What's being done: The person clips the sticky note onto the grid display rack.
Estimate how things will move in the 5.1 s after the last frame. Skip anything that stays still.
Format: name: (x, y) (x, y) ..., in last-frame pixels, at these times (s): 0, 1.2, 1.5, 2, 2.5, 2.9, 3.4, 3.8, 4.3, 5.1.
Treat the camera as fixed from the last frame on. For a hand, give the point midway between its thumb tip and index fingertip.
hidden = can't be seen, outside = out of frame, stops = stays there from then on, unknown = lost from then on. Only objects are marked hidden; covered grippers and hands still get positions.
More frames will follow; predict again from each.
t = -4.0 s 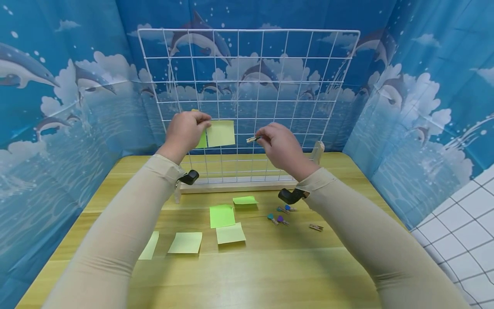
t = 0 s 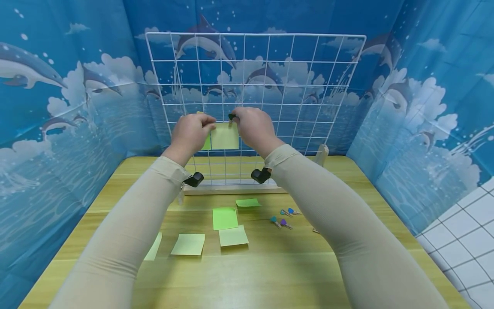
left hand: (223, 124) (223, 124) (224, 124) (226, 124) (223, 128) (220, 133) (212, 144) (209, 153) (205, 162) (205, 173)
right hand: (240, 117) (238, 115) (239, 115) (242, 118) (248, 123) (256, 127) (272, 139) (284, 148) (292, 160) (300, 172)

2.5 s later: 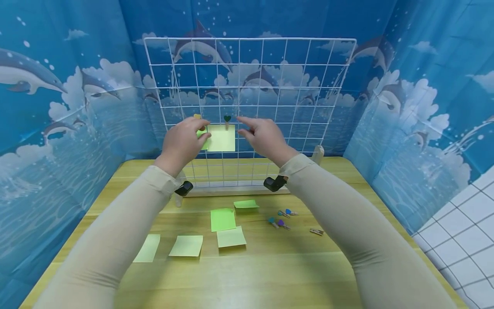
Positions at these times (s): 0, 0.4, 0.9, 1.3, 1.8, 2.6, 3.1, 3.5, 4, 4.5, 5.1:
left hand: (219, 130) (216, 135) (209, 146) (205, 154) (202, 164) (202, 175) (204, 181) (208, 185) (215, 192) (221, 196) (229, 201)
right hand: (244, 124) (251, 129) (267, 140) (279, 149) (288, 161) (295, 172) (299, 180) (299, 187) (300, 191) (301, 195) (299, 200)

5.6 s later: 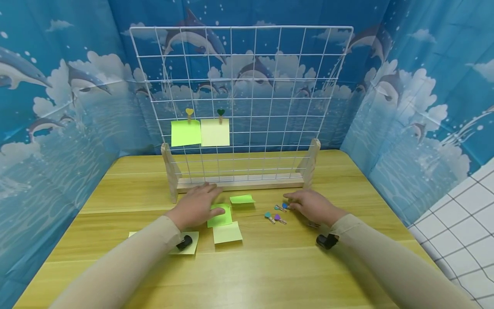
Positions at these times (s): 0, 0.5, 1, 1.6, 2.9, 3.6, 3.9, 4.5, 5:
bright green sticky note: (242, 199) (242, 199) (242, 199) (242, 204) (243, 206) (243, 206) (242, 205) (251, 190) (260, 167)
left hand: (231, 200) (237, 199) (240, 198) (239, 206) (244, 205) (245, 198) (247, 194) (257, 181) (260, 156)

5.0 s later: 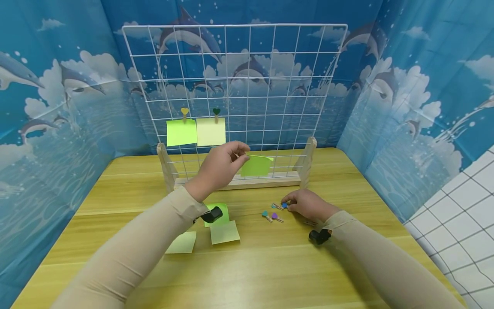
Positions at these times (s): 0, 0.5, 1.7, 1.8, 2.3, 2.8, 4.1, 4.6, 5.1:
bright green sticky note: (256, 166) (248, 142) (241, 130) stops
blue heart clothespin: (286, 206) (286, 205) (286, 207) (286, 207) (286, 206) (286, 206) (288, 194) (280, 170) (265, 140)
left hand: (257, 155) (247, 129) (242, 115) stops
right hand: (292, 205) (292, 205) (292, 206) (292, 206) (292, 206) (292, 207) (293, 194) (287, 168) (275, 139)

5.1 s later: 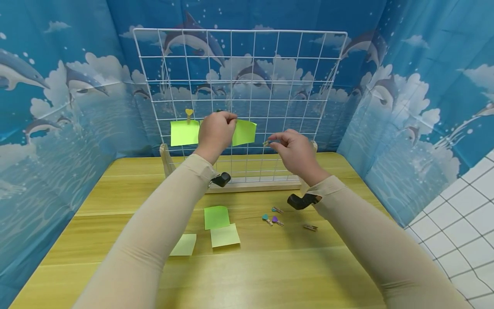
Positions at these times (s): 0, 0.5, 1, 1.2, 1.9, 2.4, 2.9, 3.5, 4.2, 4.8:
blue heart clothespin: (267, 143) (255, 125) (250, 120) (249, 119) stops
right hand: (277, 142) (264, 122) (258, 115) (258, 114) (256, 113) stops

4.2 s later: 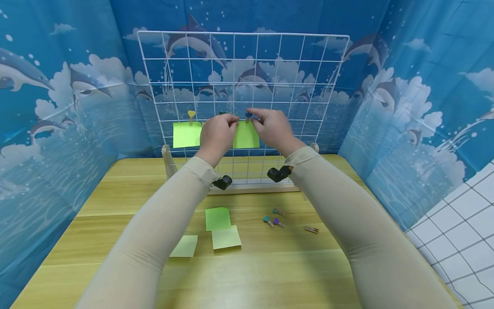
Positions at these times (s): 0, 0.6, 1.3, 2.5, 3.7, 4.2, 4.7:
left hand: (247, 121) (246, 121) (245, 123) (229, 146) (211, 163) (207, 167) (205, 172)
right hand: (255, 113) (256, 114) (258, 115) (279, 130) (283, 151) (285, 158) (288, 164)

